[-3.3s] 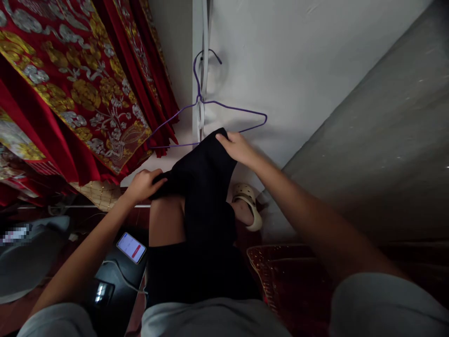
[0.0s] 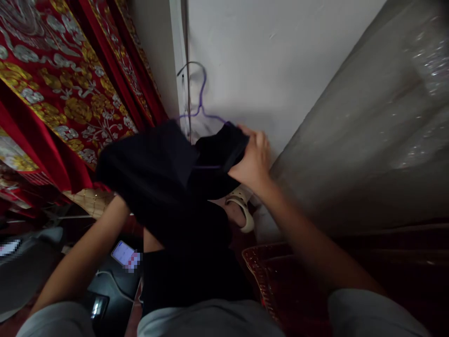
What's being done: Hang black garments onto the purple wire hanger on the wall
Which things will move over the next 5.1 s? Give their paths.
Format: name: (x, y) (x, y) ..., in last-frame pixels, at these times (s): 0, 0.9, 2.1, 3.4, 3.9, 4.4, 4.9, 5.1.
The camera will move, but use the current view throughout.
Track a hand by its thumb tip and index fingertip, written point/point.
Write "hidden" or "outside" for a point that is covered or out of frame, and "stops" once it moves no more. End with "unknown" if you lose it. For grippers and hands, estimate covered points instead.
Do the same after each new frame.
black garment: (175, 178) (174, 175) (193, 175) (193, 176) (194, 177) (193, 177) (189, 178) (194, 176)
left hand: (161, 156)/(169, 164) (155, 204)/(144, 201) (202, 215)/(205, 215) (203, 219)/(204, 222) (198, 216)/(201, 217) (196, 216)/(197, 217) (202, 217)/(202, 221) (208, 220)/(208, 223)
right hand: (225, 159)/(238, 126) (200, 206)/(201, 210) (203, 211)/(203, 209) (215, 195)/(211, 193) (198, 215)/(199, 209) (198, 213)/(198, 212) (207, 155)/(206, 156) (206, 124)/(208, 127)

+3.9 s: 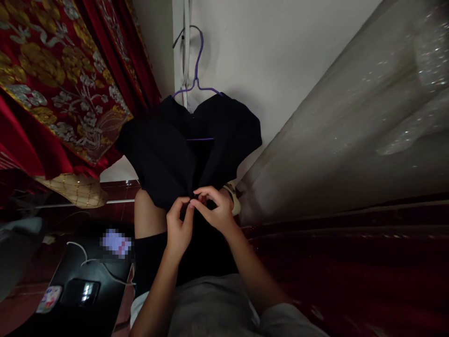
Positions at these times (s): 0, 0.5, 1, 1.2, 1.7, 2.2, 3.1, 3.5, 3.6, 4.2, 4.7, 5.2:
black garment: (189, 161) (188, 161) (184, 162) (190, 160) (194, 172) (185, 162) (196, 207) (201, 200) (208, 189) (217, 191) (228, 185) (212, 168)
left hand: (193, 203)/(195, 203) (190, 202)/(192, 203) (197, 203)/(197, 207) (202, 205)/(203, 209) (209, 115)/(204, 120) (95, 107)/(112, 111) (180, 160)/(181, 166) (189, 170)/(189, 172) (192, 178)/(192, 180) (211, 192)/(222, 176) (198, 198)/(196, 195) (147, 172)/(131, 173)
right hand: (193, 201)/(193, 194) (193, 199)/(193, 198) (205, 137)/(203, 139) (207, 99)/(208, 103) (205, 115)/(212, 129) (196, 158)/(197, 161) (183, 179)/(179, 178) (198, 163)/(198, 167) (208, 153)/(211, 160) (221, 148)/(224, 158) (250, 146)/(265, 170) (266, 106)/(251, 123)

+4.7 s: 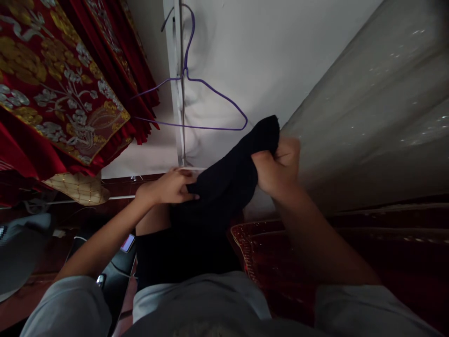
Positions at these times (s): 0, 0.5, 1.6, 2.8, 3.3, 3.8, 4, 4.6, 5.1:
black garment: (224, 183) (208, 165) (206, 174) (204, 155) (211, 146) (198, 160) (172, 201) (186, 164) (192, 149)
purple wire hanger: (187, 101) (187, 101) (187, 101) (187, 90) (189, 85) (140, 89) (137, 162) (162, 123) (179, 93)
left hand: (196, 196)/(194, 192) (142, 171)/(127, 172) (138, 145)/(142, 148) (159, 86)/(155, 90) (139, 115)/(146, 112) (150, 92)/(163, 90) (152, 187)/(158, 178) (126, 130)/(118, 118) (180, 163)/(177, 146)
right hand: (245, 142)/(263, 168) (267, 94)/(251, 114) (239, 125)/(260, 139) unknown

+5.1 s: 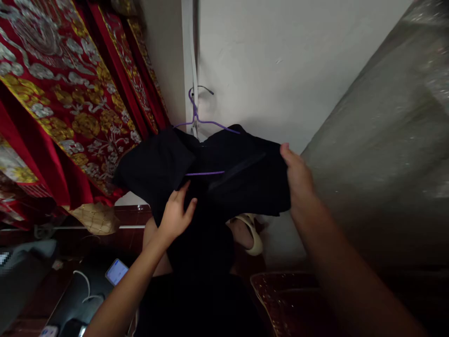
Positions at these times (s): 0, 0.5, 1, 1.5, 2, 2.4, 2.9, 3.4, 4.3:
black garment: (207, 187) (193, 189) (198, 186) (199, 186) (208, 202) (200, 197) (210, 210) (206, 228) (206, 211)
left hand: (196, 200)/(193, 184) (203, 230)/(195, 219) (206, 241)/(202, 223) (207, 241)/(211, 242) (194, 180)/(196, 166) (176, 144)/(176, 145) (172, 204)/(166, 207) (198, 194)/(208, 204) (144, 184)/(149, 186)
right hand: (279, 139)/(269, 150) (208, 229)/(209, 237) (206, 230)/(213, 247) (208, 207)/(204, 214) (205, 157)/(205, 173) (201, 174)/(203, 185) (211, 197)/(215, 206) (211, 192)/(203, 194) (215, 168)/(224, 176)

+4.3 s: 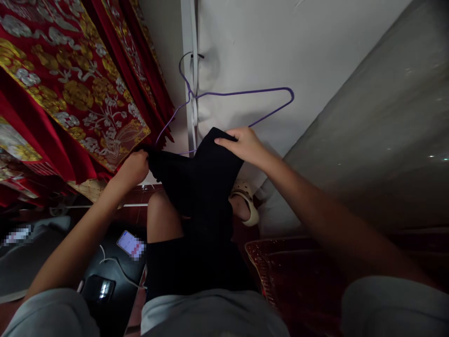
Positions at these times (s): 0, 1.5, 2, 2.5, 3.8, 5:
black garment: (205, 183) (212, 166) (222, 158) (223, 150) (197, 153) (205, 162)
purple wire hanger: (207, 114) (189, 112) (191, 109) (181, 117) (222, 95) (206, 118)
left hand: (143, 160)/(149, 162) (162, 117)/(165, 110) (160, 119)/(160, 105) (163, 117)/(168, 102) (157, 163)/(172, 162) (208, 205)/(206, 196)

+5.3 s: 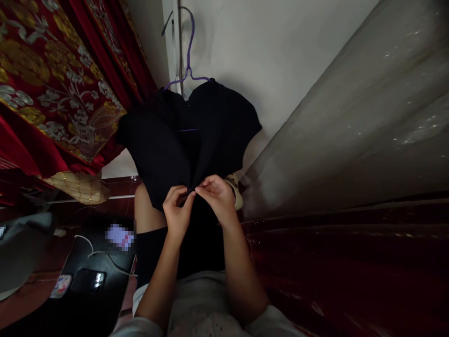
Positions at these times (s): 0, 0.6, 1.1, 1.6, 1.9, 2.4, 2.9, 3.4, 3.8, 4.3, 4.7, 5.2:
black garment: (188, 150) (183, 152) (182, 155) (179, 156) (187, 168) (181, 150) (190, 189) (194, 206) (181, 184) (195, 179) (206, 178) (213, 178)
left hand: (195, 192)/(193, 191) (193, 195)/(194, 191) (188, 197)/(191, 193) (195, 195)/(196, 187) (203, 106)/(197, 100) (107, 89)/(121, 90) (158, 170)/(160, 176) (176, 180)/(191, 181) (148, 191)/(145, 190) (144, 164)/(143, 170) (166, 164)/(168, 158) (190, 187)/(197, 179)
right hand: (195, 189)/(203, 186) (193, 192)/(194, 191) (196, 185)/(194, 188) (199, 88)/(198, 96) (205, 93)/(205, 109) (190, 139)/(190, 145) (204, 177)/(208, 169) (193, 179)/(182, 175) (184, 131)/(175, 124) (233, 125)/(234, 127) (232, 130)/(233, 130) (235, 126)/(241, 131)

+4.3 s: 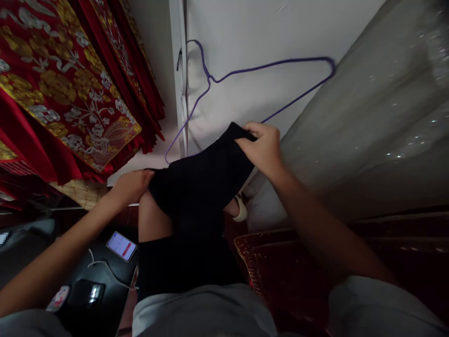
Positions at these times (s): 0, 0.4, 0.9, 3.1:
black garment: (200, 187) (211, 187) (217, 187) (220, 157)
purple wire hanger: (224, 101) (224, 101) (224, 101) (194, 106)
left hand: (152, 173)/(150, 178) (172, 173)/(173, 167) (195, 196)/(201, 188) (156, 123)/(161, 118)

